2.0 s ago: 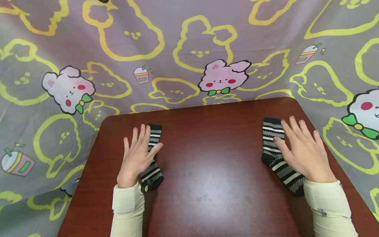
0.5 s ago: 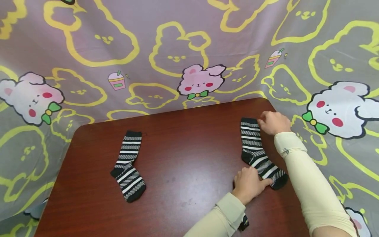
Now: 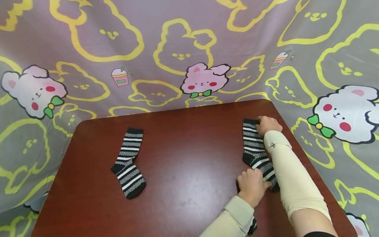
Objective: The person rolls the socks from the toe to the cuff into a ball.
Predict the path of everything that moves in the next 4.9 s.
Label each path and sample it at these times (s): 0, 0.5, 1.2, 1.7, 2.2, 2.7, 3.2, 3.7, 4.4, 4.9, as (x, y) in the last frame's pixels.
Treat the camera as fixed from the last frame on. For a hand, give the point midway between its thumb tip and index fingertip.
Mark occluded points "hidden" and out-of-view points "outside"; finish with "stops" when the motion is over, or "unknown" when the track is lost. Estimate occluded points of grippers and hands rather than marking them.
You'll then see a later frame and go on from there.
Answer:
black and white striped sock: (256, 154) (255, 155) (254, 152) (253, 151) (252, 147) (245, 143) (212, 147) (186, 153) (185, 160) (182, 161)
left hand: (266, 182) (266, 182) (261, 173) (260, 173) (256, 171) (248, 169) (216, 173) (194, 177) (194, 182) (190, 184)
right hand: (257, 121) (257, 122) (259, 121) (259, 117) (260, 111) (253, 104) (219, 105) (196, 111) (197, 121) (197, 121)

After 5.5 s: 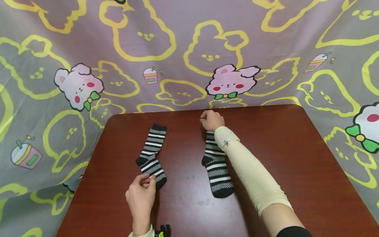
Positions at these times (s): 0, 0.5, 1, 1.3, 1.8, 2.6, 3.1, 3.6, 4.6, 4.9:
black and white striped sock: (149, 157) (149, 157) (150, 157) (150, 158) (151, 158) (155, 158) (170, 152) (190, 147) (215, 152) (216, 154)
left hand: (152, 176) (150, 182) (148, 182) (148, 181) (149, 179) (152, 178) (167, 173) (190, 169) (214, 175) (214, 176)
right hand: (200, 119) (173, 126) (163, 128) (164, 130) (161, 126) (157, 122) (169, 114) (185, 109) (217, 113) (219, 116)

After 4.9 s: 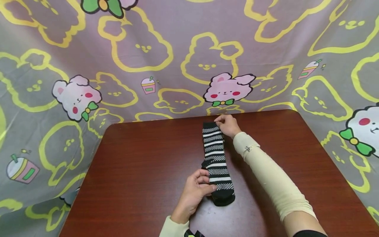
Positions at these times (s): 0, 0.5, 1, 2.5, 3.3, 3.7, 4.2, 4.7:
left hand: (214, 183) (216, 184) (216, 186) (219, 201) (219, 194) (216, 188) (214, 185) (220, 190)
right hand: (216, 122) (218, 127) (221, 129) (230, 199) (229, 194) (227, 187) (226, 193) (227, 189)

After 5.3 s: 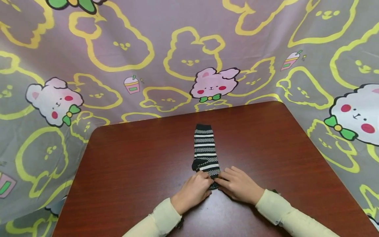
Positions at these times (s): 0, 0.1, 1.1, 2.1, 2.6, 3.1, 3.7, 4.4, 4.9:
left hand: (211, 188) (211, 187) (208, 182) (209, 181) (210, 188) (207, 182) (207, 181) (208, 174) (208, 176)
right hand: (217, 184) (217, 184) (216, 181) (216, 186) (217, 185) (216, 184) (217, 182) (216, 175) (215, 177)

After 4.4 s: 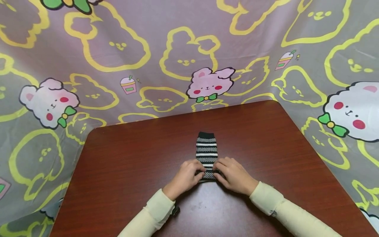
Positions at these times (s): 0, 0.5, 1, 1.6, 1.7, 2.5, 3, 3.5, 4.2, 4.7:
black and white striped sock: (207, 159) (207, 158) (207, 157) (206, 157) (206, 158) (207, 164) (206, 163) (207, 163) (207, 163) (207, 167)
black and white striped sock: (207, 159) (207, 158) (207, 157) (206, 157) (206, 158) (207, 164) (206, 163) (207, 163) (207, 163) (207, 167)
left hand: (205, 173) (205, 175) (207, 179) (206, 175) (207, 174) (204, 172) (205, 172) (209, 180) (207, 175) (204, 172)

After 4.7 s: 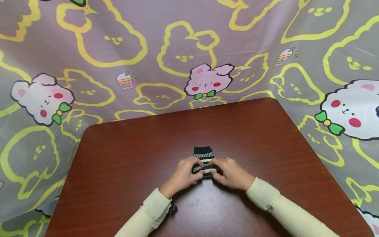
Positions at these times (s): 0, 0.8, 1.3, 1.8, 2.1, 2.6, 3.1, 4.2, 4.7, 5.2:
black and white striped sock: (205, 165) (204, 163) (205, 163) (205, 163) (206, 167) (206, 172) (202, 172) (207, 168) (208, 166) (210, 172)
black and white striped sock: (205, 165) (204, 163) (205, 163) (205, 163) (206, 167) (206, 172) (202, 172) (207, 168) (208, 166) (210, 172)
left hand: (202, 170) (202, 165) (205, 172) (201, 170) (202, 174) (200, 170) (202, 168) (203, 169) (206, 167) (210, 175)
right hand: (210, 170) (208, 169) (209, 172) (210, 172) (212, 173) (209, 168) (207, 171) (209, 169) (211, 166) (208, 158)

